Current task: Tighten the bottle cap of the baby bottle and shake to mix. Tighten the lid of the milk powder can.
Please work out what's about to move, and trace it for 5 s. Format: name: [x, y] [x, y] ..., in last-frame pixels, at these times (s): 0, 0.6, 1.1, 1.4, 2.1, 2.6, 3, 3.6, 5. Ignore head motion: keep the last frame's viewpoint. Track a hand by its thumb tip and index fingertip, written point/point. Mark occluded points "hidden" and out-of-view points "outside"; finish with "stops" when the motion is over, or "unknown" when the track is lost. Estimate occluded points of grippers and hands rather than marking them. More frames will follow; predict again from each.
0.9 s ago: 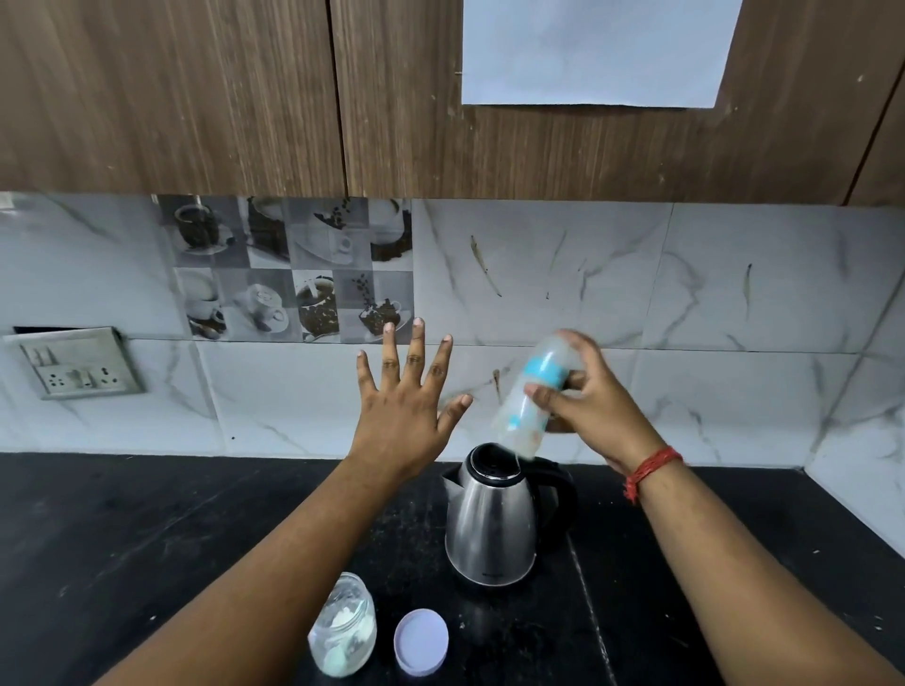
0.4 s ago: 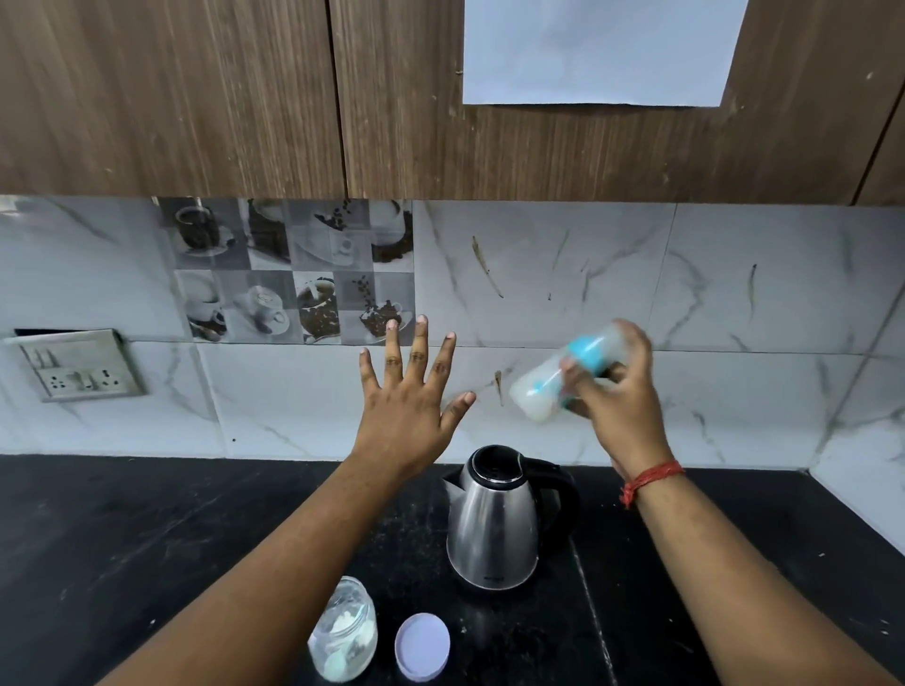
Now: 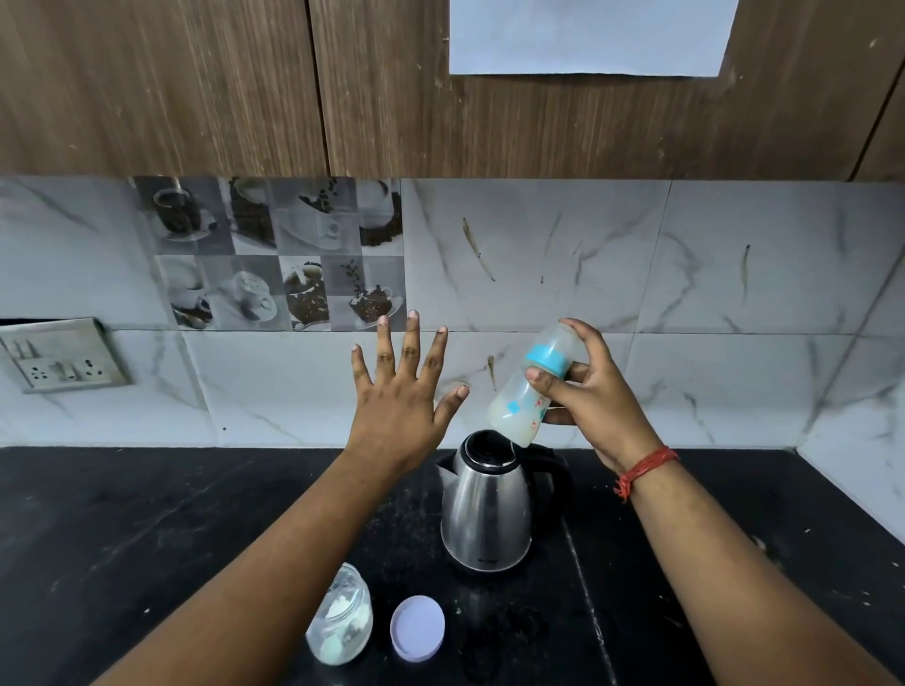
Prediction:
baby bottle with blue collar: [534, 385] [535, 431] [534, 572] [539, 598] [527, 593] stops
clear milk powder jar: [339, 614] [339, 614] [339, 614] [339, 614] [339, 614] [339, 614] [339, 602] [392, 569] [411, 547]
round lavender jar lid: [417, 628] [417, 628] [417, 628] [417, 628] [417, 628] [403, 614] [426, 586] [406, 539] [429, 527]
left hand: [461, 382]/[437, 324] [473, 441]/[449, 387] [482, 550]/[459, 495] [479, 569]/[456, 513] [357, 569]/[319, 508] [351, 645]/[294, 562] [364, 637]/[325, 580] [420, 597]/[385, 527] [432, 590]/[410, 507]
right hand: [527, 372]/[556, 323] [527, 424]/[557, 369] [519, 591]/[544, 517] [526, 628]/[548, 553] [409, 615]/[415, 555] [398, 641]/[400, 580] [415, 612]/[421, 562] [404, 580]/[401, 510] [440, 557]/[418, 481]

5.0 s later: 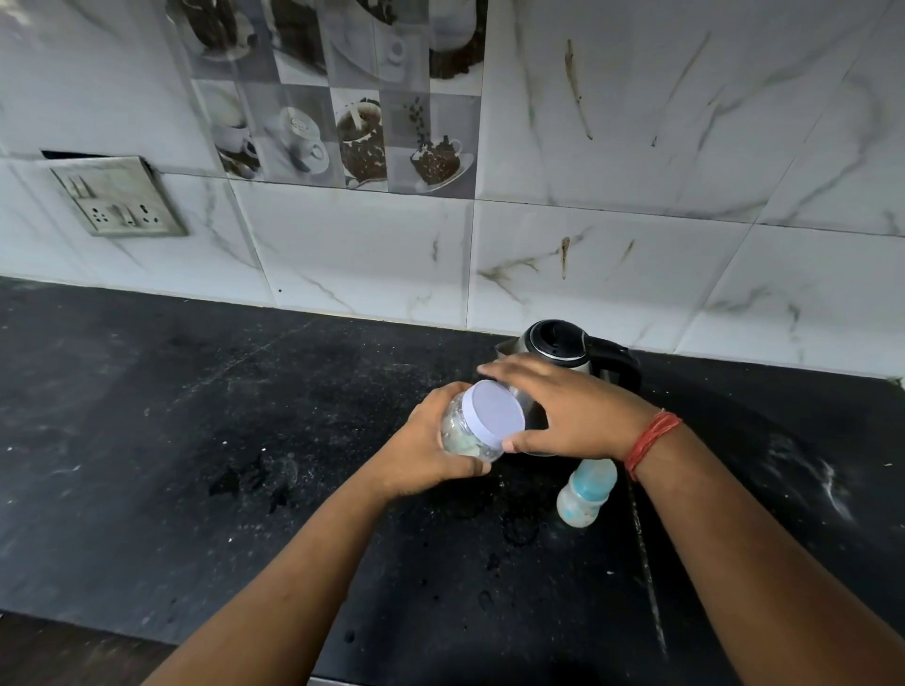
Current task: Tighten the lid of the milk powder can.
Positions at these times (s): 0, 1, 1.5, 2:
round lavender jar lid: [493, 413] [490, 409] [495, 391] [473, 408]
left hand: [488, 470]/[469, 389] [489, 457]/[480, 380] [501, 455]/[488, 384] [493, 472]/[455, 393]
right hand: [502, 443]/[482, 366] [474, 438]/[471, 372] [475, 399]/[475, 357] [451, 413]/[479, 374]

